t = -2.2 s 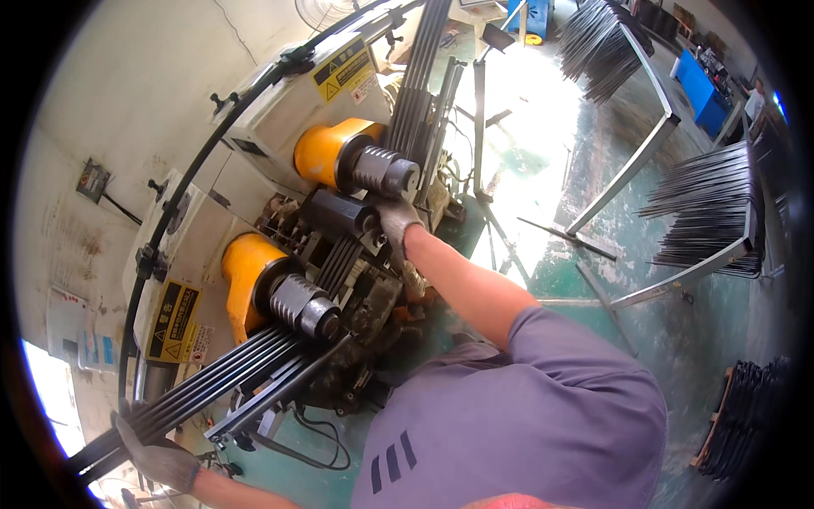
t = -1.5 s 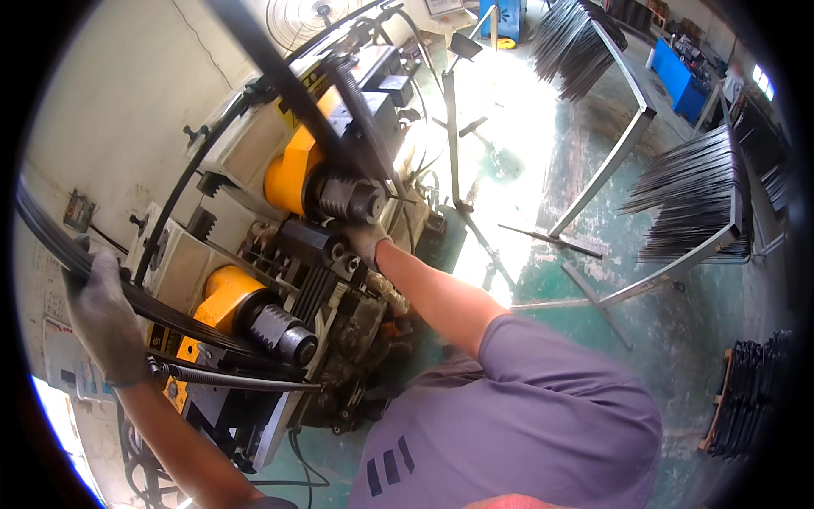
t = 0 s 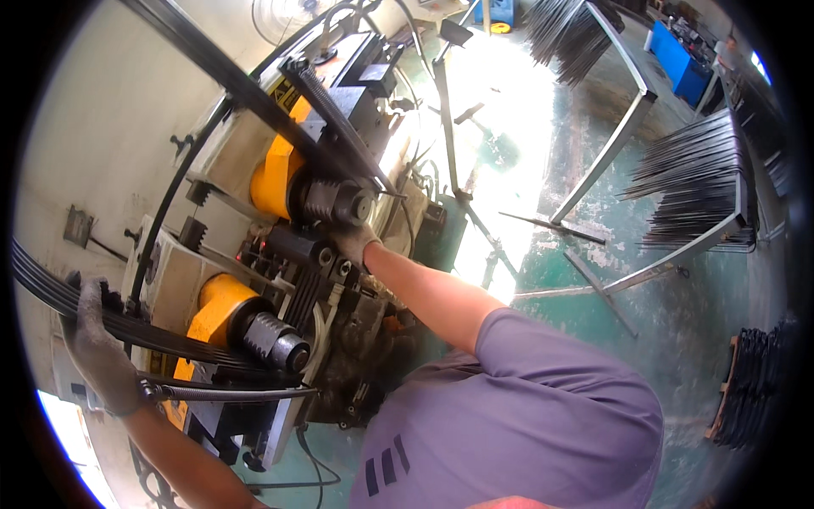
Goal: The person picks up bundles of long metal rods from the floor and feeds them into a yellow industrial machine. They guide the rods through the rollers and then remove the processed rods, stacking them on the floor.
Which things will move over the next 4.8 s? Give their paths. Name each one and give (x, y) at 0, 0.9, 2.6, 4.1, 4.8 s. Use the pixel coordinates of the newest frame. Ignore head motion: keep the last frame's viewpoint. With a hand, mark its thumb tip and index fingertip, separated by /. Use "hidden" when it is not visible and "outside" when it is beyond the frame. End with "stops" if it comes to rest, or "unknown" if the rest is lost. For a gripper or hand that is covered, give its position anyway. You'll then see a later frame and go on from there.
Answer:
bundle of black metal rods: (305, 296) (312, 299) (748, 274) hidden hidden
left hand: (87, 287)/(85, 272) (88, 351)/(87, 335) (641, 336)/(632, 326) outside outside
right hand: (328, 232)/(317, 220) (332, 241)/(330, 236) (756, 224)/(755, 226) (616, 293)/(612, 285) outside

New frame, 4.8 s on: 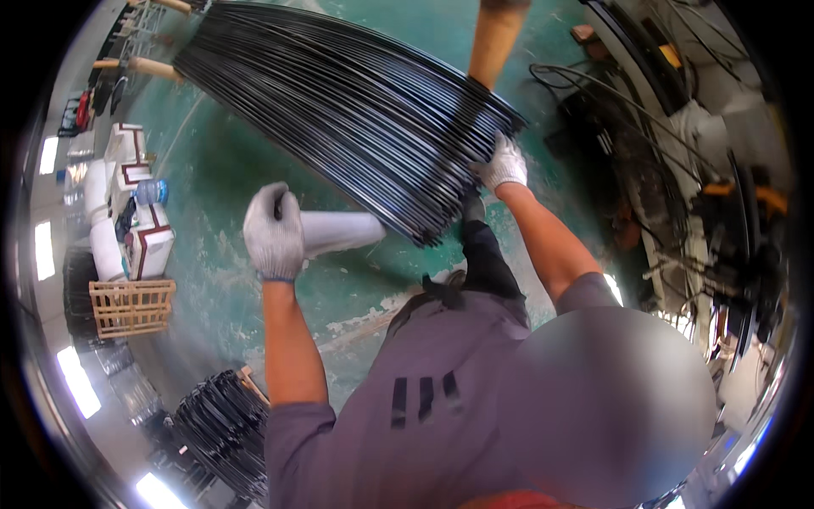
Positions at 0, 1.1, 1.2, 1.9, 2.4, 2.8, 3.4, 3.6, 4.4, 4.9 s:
bundle of black metal rods: hidden hidden hidden (484, 213) (667, 216) (735, 214) (744, 210) (745, 207) (739, 207) (726, 198)
left hand: (287, 196)/(282, 187) (284, 195)/(280, 182) (303, 199)/(298, 185) (467, 170)/(476, 174) (674, 128)/(671, 125) (705, 43)/(710, 52) (712, 83)/(717, 94) (710, 68)/(716, 79) (701, 63)/(708, 77) (700, 66)/(707, 75)
right hand: (475, 165)/(502, 132) (424, 148)/(435, 148) (431, 145)/(446, 150) (610, 369)/(612, 369) (680, 320)/(683, 304) (725, 320)/(723, 313) (748, 269)/(747, 268) (753, 269)/(750, 268) (753, 270)/(740, 263) (723, 302)/(712, 290)

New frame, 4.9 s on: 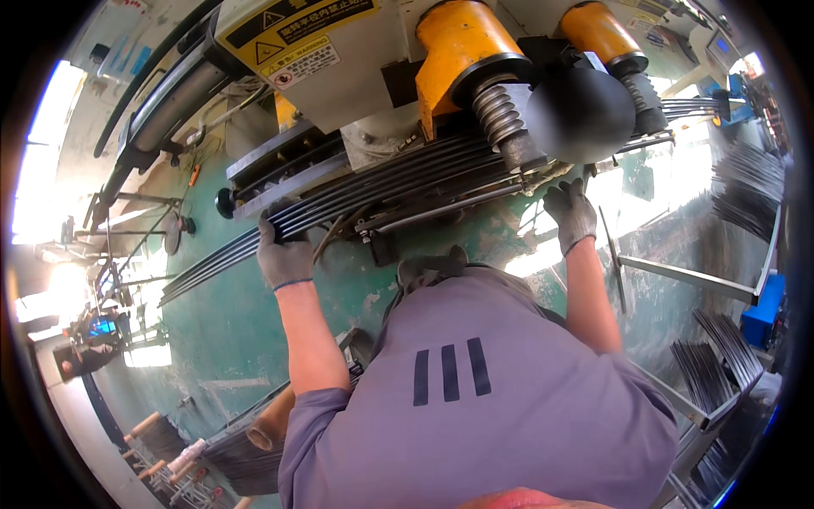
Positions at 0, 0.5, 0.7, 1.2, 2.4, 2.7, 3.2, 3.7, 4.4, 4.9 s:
bundle of black metal rods: (439, 165) (410, 174) (377, 185) (345, 191) (470, 170) (450, 205) (538, 138) (550, 118) (554, 120) (585, 130)
left hand: (261, 221)/(270, 207) (287, 214)/(306, 193) (214, 260)/(225, 237) (170, 294)/(176, 284) (179, 303)/(189, 280) (298, 261)/(315, 247) (333, 212)/(341, 199) (287, 227)/(300, 201) (190, 204)/(208, 178) unknown
right hand: (579, 180)/(559, 182) (520, 201)/(517, 194) (542, 237)/(541, 232) (533, 307)/(532, 301) (531, 237)/(530, 245) (537, 210)/(537, 218) (547, 192)/(542, 196) (596, 141)/(599, 136) (609, 117)/(589, 110) (599, 96)/(591, 91)

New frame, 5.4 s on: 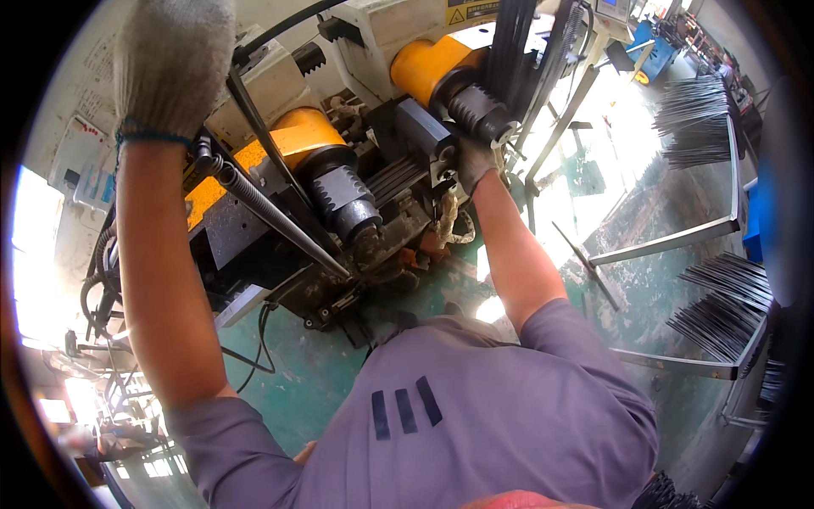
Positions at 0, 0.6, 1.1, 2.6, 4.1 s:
bundle of black metal rods: (397, 178) (396, 178) (398, 176) (408, 188) (704, 426)
left hand: (204, 4)/outside outside outside (122, 110)/(148, 67) (591, 388)/(595, 377)
right hand: (451, 130)/(444, 124) (457, 127)/(453, 117) (456, 127)/(452, 113) (442, 150)/(437, 145) (732, 392)/(726, 396)

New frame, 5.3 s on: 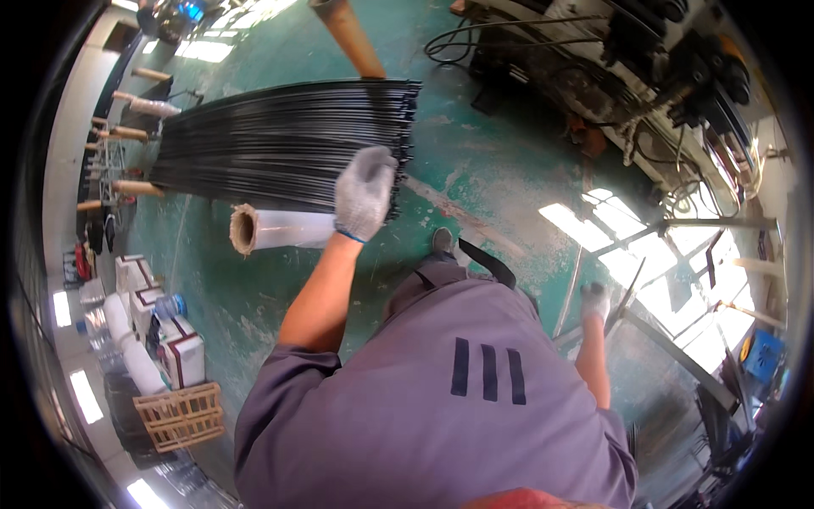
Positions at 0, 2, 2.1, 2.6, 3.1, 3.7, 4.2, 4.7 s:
bundle of black metal rods: hidden hidden hidden (293, 123) (398, 152) (540, 76) (609, 22) (634, 18)
left hand: (387, 170)/(387, 157) (326, 168)/(326, 161) (327, 168)/(327, 162) (337, 155)/(344, 154) (348, 127)/(351, 127) (447, 5)/(448, 0) outside outside
right hand: (585, 290)/(593, 287) (380, 150)/(387, 141) (380, 148)/(387, 139) (402, 137)/(418, 130) (598, 207)/(604, 207) (650, 159)/(646, 152) (710, 135)/(706, 127) (692, 61)/(692, 72)

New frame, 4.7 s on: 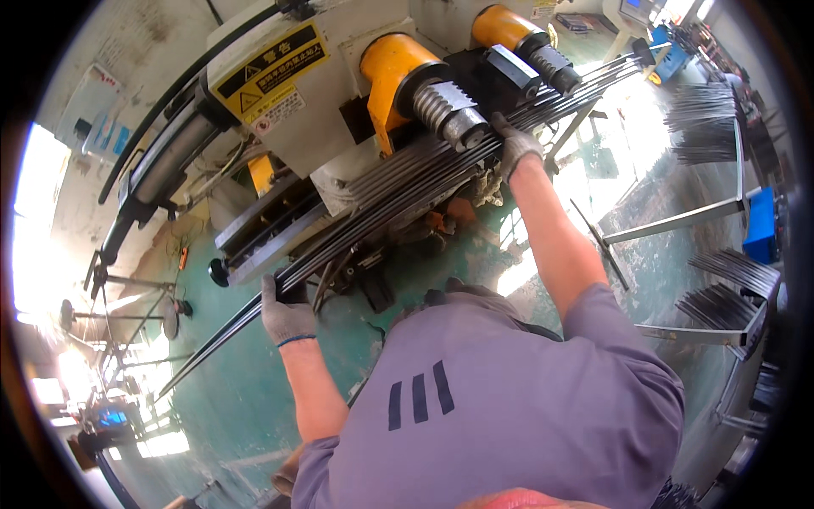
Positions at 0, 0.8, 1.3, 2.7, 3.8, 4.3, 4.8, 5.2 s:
bundle of black metal rods: (426, 181) (406, 178) (401, 182) (355, 216) (485, 166) (477, 124) (481, 109) (491, 105)
left hand: (264, 278)/(274, 269) (254, 259)/(262, 246) (257, 261)/(263, 246) (177, 354)/(180, 339) (324, 269)/(333, 258) (330, 257)/(336, 248) (271, 259)/(281, 235) (193, 231)/(206, 213)
right hand: (495, 119)/(500, 123) (494, 126)/(484, 134) (540, 176)/(521, 184) (482, 254)/(481, 257) (510, 199)/(509, 200) (542, 140)/(537, 140) (540, 99)/(526, 100) (539, 87)/(525, 91)

